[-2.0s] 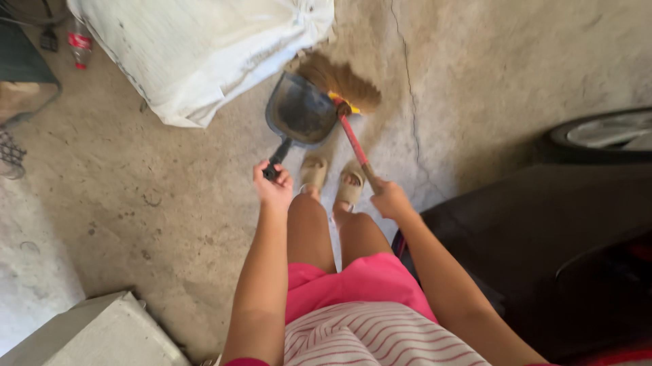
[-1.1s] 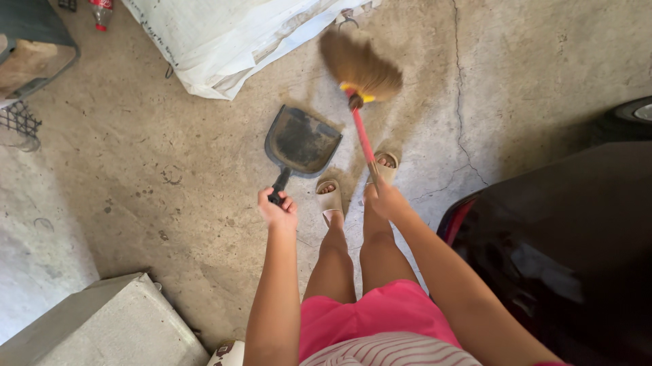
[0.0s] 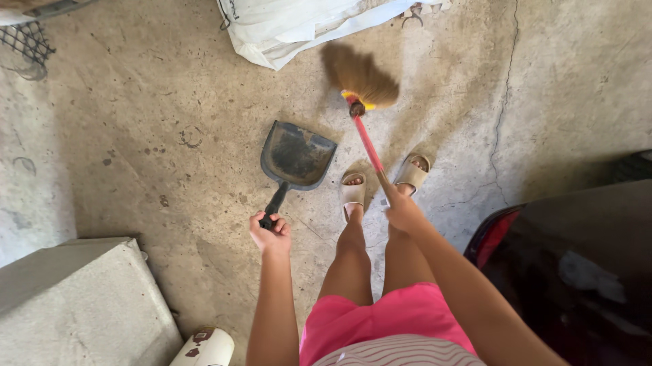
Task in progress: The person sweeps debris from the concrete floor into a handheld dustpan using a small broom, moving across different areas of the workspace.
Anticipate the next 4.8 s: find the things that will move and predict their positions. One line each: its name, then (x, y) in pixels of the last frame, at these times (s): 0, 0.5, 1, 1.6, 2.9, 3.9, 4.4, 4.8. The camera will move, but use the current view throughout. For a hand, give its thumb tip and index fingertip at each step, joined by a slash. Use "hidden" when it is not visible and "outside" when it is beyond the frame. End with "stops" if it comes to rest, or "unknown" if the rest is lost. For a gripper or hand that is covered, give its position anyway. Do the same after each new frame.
black long-handled dustpan: (296, 163) (281, 169) (276, 180) (280, 190) (265, 230) (242, 257) (235, 266) (229, 270)
straw broom with pink handle: (357, 110) (387, 76) (326, 133) (401, 123) (310, 193) (289, 227) (275, 245) (270, 256)
left hand: (259, 212)/(262, 214) (250, 221)/(254, 223) (245, 233)/(248, 235) (251, 238)/(256, 240) (245, 267)/(244, 269) (237, 283)/(234, 283) (237, 287)/(233, 287) (229, 305)/(224, 303)
right hand: (389, 208)/(388, 183) (387, 167)/(393, 150) (385, 236)/(382, 211) (400, 199)/(403, 191) (401, 289)/(396, 261) (372, 341)/(370, 312) (325, 319)/(329, 295) (356, 359)/(351, 329)

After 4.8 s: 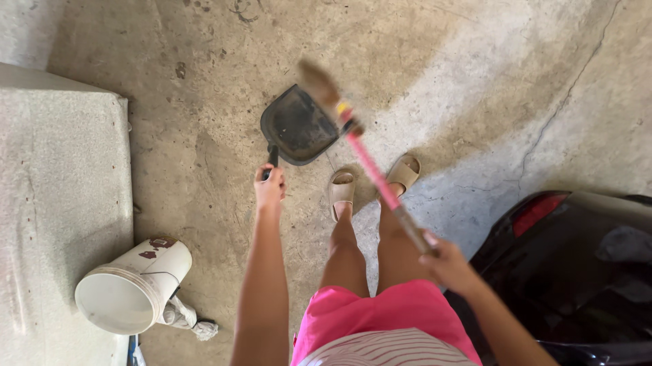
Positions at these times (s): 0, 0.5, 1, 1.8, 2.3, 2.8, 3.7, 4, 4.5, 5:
black long-handled dustpan: (296, 129) (282, 148) (274, 155) (260, 169) (253, 175) (251, 176) outside outside outside outside
straw broom with pink handle: (351, 128) (363, 75) (307, 164) (299, 177) (332, 140) (296, 174) (486, 69) outside outside outside
left hand: (281, 169)/(273, 166) (274, 181)/(266, 182) (275, 185)/(267, 184) (263, 196)/(256, 195) (249, 215)/(241, 215) (231, 229)/(226, 230) (204, 151)/(196, 151) (193, 90)/(181, 91) (122, 39)/(113, 42) outside
right hand: (422, 259)/(418, 232) (386, 154)/(390, 148) (386, 267)/(380, 237) (366, 266)/(363, 239) (381, 245)/(384, 215) (385, 287)/(379, 258) (491, 125)/(493, 133) (407, 49)/(416, 49) outside outside

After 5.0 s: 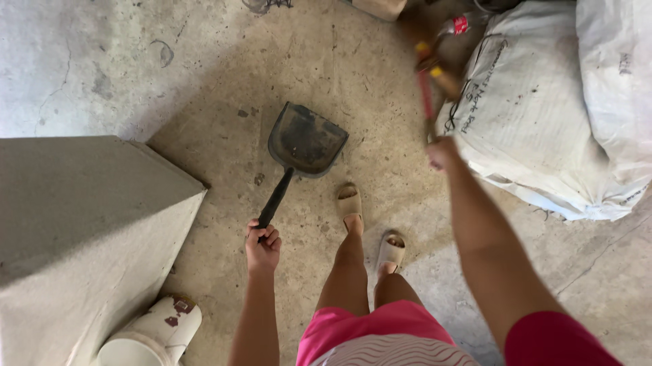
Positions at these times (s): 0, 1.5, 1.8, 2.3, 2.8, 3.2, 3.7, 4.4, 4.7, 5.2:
black long-handled dustpan: (304, 147) (277, 164) (277, 173) (275, 180) (278, 190) (287, 198) (299, 205) (292, 227) (282, 230) (264, 251)
straw broom with pink handle: (424, 69) (414, 86) (356, 130) (346, 37) (346, 136) (396, 138) (358, 176) (359, 180) (321, 219) (342, 206)
left hand: (265, 230)/(256, 226) (253, 233)/(247, 230) (260, 232)/(251, 229) (264, 241)/(255, 239) (270, 244)/(261, 243) (281, 245)/(273, 243) (296, 229)/(289, 231) (278, 259)/(272, 259) (279, 254)/(273, 253) (255, 285)/(249, 284)
right hand: (426, 149)/(429, 149) (421, 165)/(424, 162) (386, 217)/(386, 208) (386, 122)/(389, 120) (406, 212)/(407, 191) (459, 250)/(458, 231) (391, 250)/(389, 241) (419, 275)/(417, 256) (366, 293)/(365, 286) (401, 324)/(403, 298)

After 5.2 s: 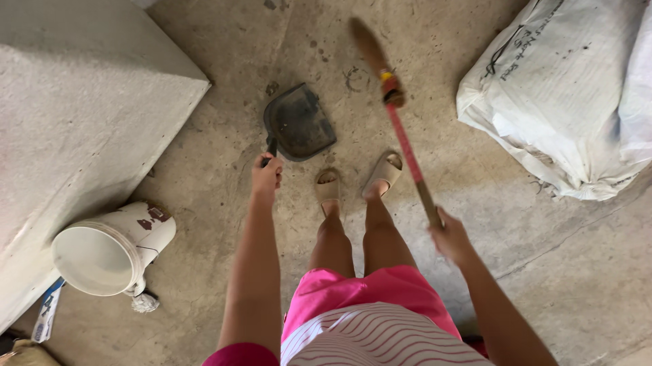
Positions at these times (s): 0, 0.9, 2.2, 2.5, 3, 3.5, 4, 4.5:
black long-handled dustpan: (296, 127) (259, 154) (247, 223) (246, 235) (213, 265) (108, 351) outside outside
straw broom with pink handle: (391, 98) (353, 147) (308, 200) (277, 230) (292, 257) (275, 298) (193, 331) (135, 364)
left hand: (279, 163)/(271, 161) (245, 197)/(241, 192) (236, 250)/(230, 249) (229, 242)/(226, 243) (181, 350)/(180, 354) outside outside outside
right hand: (429, 228)/(434, 206) (398, 263)/(403, 239) (355, 279)/(354, 259) (325, 290)/(324, 285) outside/(378, 343) outside/(344, 356) outside outside

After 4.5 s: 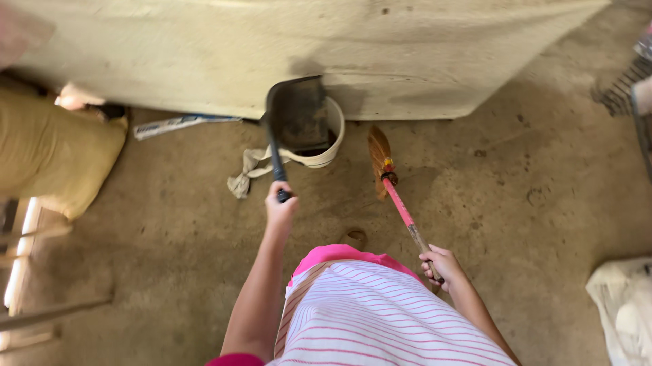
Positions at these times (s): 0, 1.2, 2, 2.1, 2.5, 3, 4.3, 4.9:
black long-handled dustpan: (293, 120) (310, 115) (315, 110) (330, 107) (440, 139) (583, 143) outside outside
straw broom with pink handle: (387, 178) (369, 181) (383, 187) (390, 188) (435, 194) (548, 197) outside outside
left hand: (296, 199)/(288, 191) (303, 235)/(306, 232) (308, 216)/(298, 203) (303, 212)/(286, 196) (357, 188)/(344, 175) (504, 160)/(492, 146) outside outside
right hand: (423, 255)/(418, 249) (397, 255)/(397, 254) (402, 261)/(405, 253) (404, 261)/(403, 259) (435, 266)/(433, 266) (529, 254)/(525, 256) outside outside

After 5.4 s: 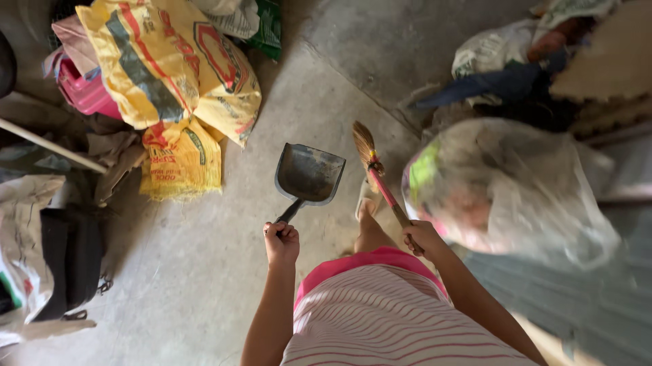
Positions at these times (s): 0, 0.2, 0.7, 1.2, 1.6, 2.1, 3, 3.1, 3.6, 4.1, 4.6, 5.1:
black long-handled dustpan: (308, 180) (309, 132) (320, 33) outside outside outside outside outside outside outside outside outside
straw broom with pink handle: (374, 169) (374, 130) (379, 42) outside outside outside outside outside outside outside outside outside
left hand: (283, 225)/(272, 232) (285, 177)/(277, 183) (296, 68)/(288, 73) outside outside outside outside outside outside outside outside outside
right hand: (404, 232)/(405, 233) (403, 181)/(403, 182) (405, 85)/(405, 86) (374, 16)/(374, 19) outside outside outside outside outside outside outside outside

